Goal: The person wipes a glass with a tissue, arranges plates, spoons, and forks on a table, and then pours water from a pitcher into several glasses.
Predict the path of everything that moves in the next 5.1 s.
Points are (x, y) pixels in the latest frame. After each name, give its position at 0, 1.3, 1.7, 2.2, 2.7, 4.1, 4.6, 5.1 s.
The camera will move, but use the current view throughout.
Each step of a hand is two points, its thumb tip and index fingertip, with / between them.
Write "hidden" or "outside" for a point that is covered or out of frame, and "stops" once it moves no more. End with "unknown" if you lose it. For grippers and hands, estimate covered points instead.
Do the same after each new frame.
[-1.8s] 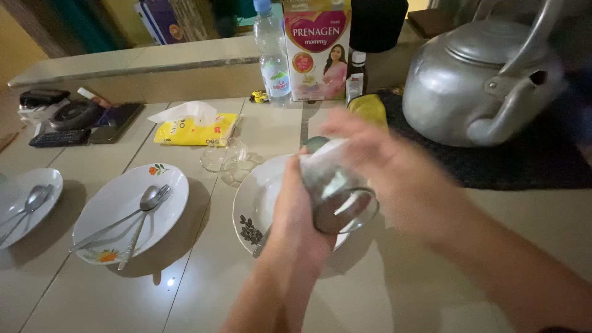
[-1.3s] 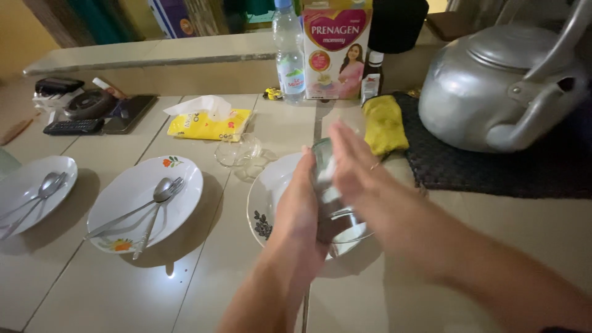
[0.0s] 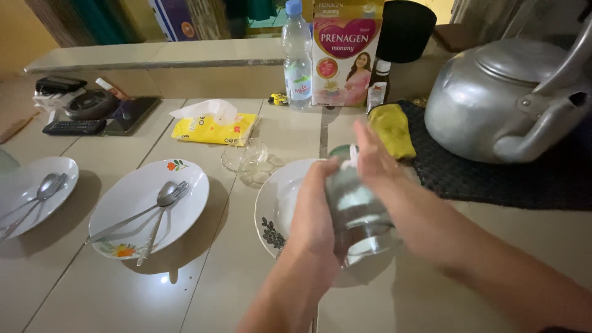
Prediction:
green-tinted drinking glass: (357, 205) (343, 206) (351, 207) (350, 218) (347, 197) (299, 183) (259, 187) (174, 162)
crumpled white tissue: (352, 166) (340, 175) (346, 160) (340, 183) (344, 158) (373, 199) (349, 208) (187, 184)
left hand: (335, 160)/(364, 174) (313, 161)/(348, 170) (316, 164)/(346, 170) (319, 167)/(347, 183) (305, 164)/(341, 175) (249, 179)/(281, 164) (203, 183)/(235, 167) (130, 155)/(175, 151)
right hand: (375, 155)/(365, 132) (380, 206)/(354, 175) (363, 227)/(356, 160) (366, 231)/(347, 174) (366, 224)/(358, 167) (396, 210)/(383, 195) (350, 187)/(333, 193) (140, 190)/(190, 160)

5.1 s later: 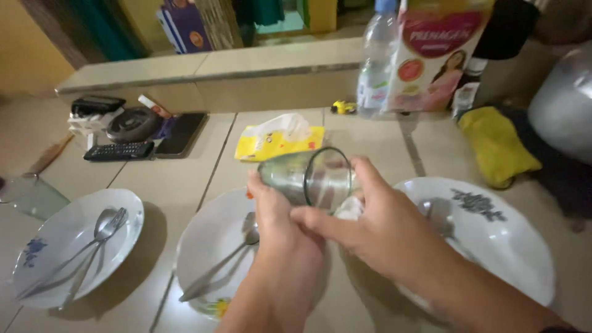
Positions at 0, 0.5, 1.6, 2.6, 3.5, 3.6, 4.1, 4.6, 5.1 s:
green-tinted drinking glass: (307, 179) (192, 166) (172, 195) (182, 191) stops
crumpled white tissue: (350, 208) (204, 201) (177, 201) (203, 206) outside outside outside outside outside
left hand: (251, 172)/(293, 164) (175, 196)/(196, 205) (143, 187)/(161, 185) (116, 182)/(126, 174) (573, 242)/(547, 263) outside outside outside outside
right hand: (304, 219)/(335, 176) (168, 183)/(205, 153) (142, 211)/(182, 179) (170, 206)/(211, 180) outside/(582, 249) outside unknown

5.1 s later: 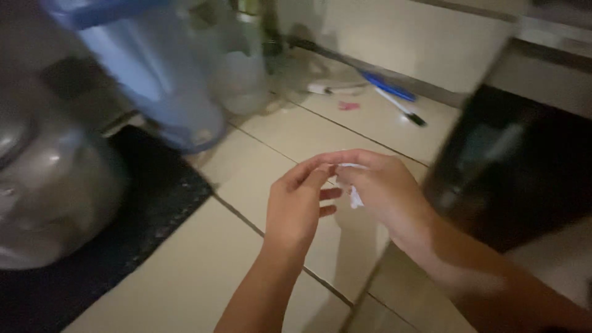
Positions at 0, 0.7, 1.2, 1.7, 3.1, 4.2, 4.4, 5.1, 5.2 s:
crumpled white tissue: (352, 185) (309, 72) (301, 76) (253, 132) hidden outside outside outside outside
clear faceted drinking glass: (290, 78) (290, 78) (297, 86) (224, 126) outside outside outside outside outside
left hand: (324, 166)/(333, 160) (278, 98)/(276, 99) (275, 106)/(270, 108) (193, 146)/(240, 152) unknown
right hand: (341, 172)/(325, 162) (292, 67)/(296, 58) (286, 89)/(295, 67) (229, 146)/(215, 99) unknown

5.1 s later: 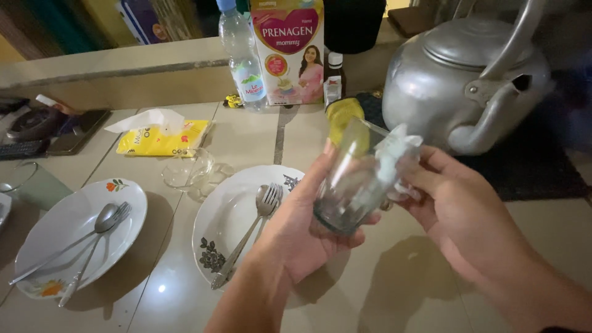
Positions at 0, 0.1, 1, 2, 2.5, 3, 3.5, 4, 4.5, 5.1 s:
crumpled white tissue: (396, 159) (392, 162) (363, 179) (379, 165) (345, 190) (396, 161) (377, 196) (429, 180) (395, 173) (406, 195)
clear faceted drinking glass: (355, 178) (359, 180) (356, 209) (350, 181) (321, 171) (368, 193) (350, 171) (413, 210) (372, 179) (385, 185)
left hand: (324, 149)/(364, 166) (328, 150)/(363, 168) (306, 171)/(317, 196) (301, 171)/(319, 180) (279, 184)/(303, 181) (319, 194)/(348, 198) (296, 179)/(319, 179) (350, 203)/(376, 218) (317, 181)/(342, 173) (329, 187)/(352, 195)
right hand: (407, 158)/(392, 154) (405, 163)/(386, 158) (392, 168)/(377, 169) (406, 165)/(382, 159) (364, 182)/(352, 181) (402, 144)/(389, 140) (380, 189)/(363, 179) (430, 175)/(414, 169) (450, 167)/(401, 171) (478, 138)/(412, 145)

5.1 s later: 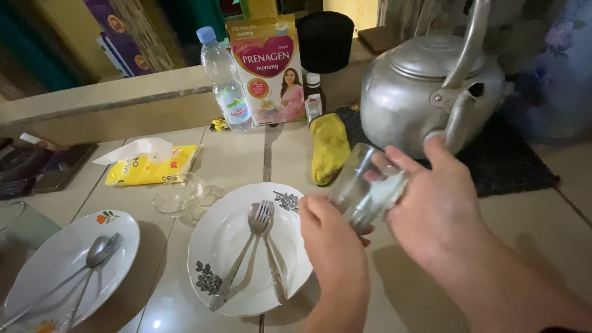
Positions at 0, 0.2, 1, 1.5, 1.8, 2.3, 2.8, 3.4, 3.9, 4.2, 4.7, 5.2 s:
crumpled white tissue: (385, 194) (401, 183) (391, 192) (390, 187) (367, 195) (372, 181) (365, 220) (367, 217) (372, 202) (354, 205) (281, 223) (237, 200)
clear faceted drinking glass: (364, 188) (390, 196) (378, 194) (389, 203) (360, 180) (356, 179) (330, 181) (335, 186) (325, 190) (299, 200) (152, 232) (127, 212)
left hand: (315, 195)/(336, 201) (333, 201)/(357, 212) (325, 202)/(347, 211) (359, 225)/(376, 225) (326, 205)/(353, 202) (349, 146)/(349, 183) (341, 148)/(317, 162) (350, 160)/(311, 157) (336, 165)/(309, 166) (309, 182)/(282, 183) (178, 214)/(126, 223) (150, 212)/(114, 203)
right hand: (437, 137)/(385, 149) (462, 131)/(410, 140) (444, 132)/(412, 131) (457, 128)/(390, 136) (350, 190)/(359, 174) (355, 190)/(378, 146) (358, 183)/(341, 187) (377, 181)/(346, 197) (393, 169)/(353, 192) (352, 197)/(335, 191) (260, 203)/(251, 200) (189, 211)/(199, 202)

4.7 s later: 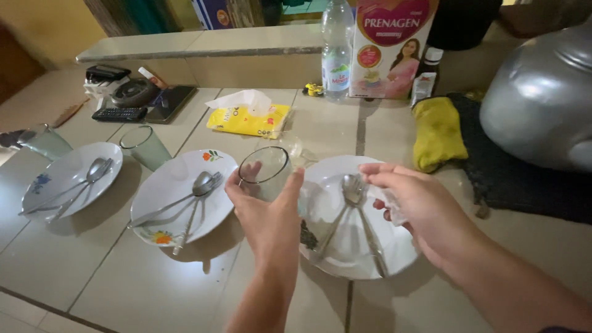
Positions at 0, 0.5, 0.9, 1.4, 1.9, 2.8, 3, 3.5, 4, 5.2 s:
crumpled white tissue: (393, 207) (338, 169) (309, 150) (305, 150) (354, 156) (424, 218) (467, 248) (496, 271) hidden hidden
clear faceted drinking glass: (268, 179) (238, 154) (240, 152) (250, 148) (269, 149) (277, 155) stops
clear glass teacup: (292, 154) (292, 154) (288, 155) (294, 143) (335, 130) (414, 175) (454, 202) (480, 228) (466, 226) (481, 218)
left hand: (298, 169)/(245, 165) (261, 159)/(228, 143) (256, 159)/(235, 143) (267, 155)/(245, 138) (281, 157)/(263, 134) (326, 195)/(301, 158) (357, 215)/(338, 177) (358, 225)/(342, 193) (299, 197)/(287, 188) (375, 194)/(361, 164)
right hand: (376, 180)/(363, 175) (292, 168)/(298, 161) (294, 154)/(314, 137) (307, 152)/(313, 155) (349, 140)/(354, 144) (428, 193)/(417, 201) (479, 223)/(482, 222) (507, 242)/(507, 250) (461, 217)/(468, 230) (490, 221)/(497, 240)

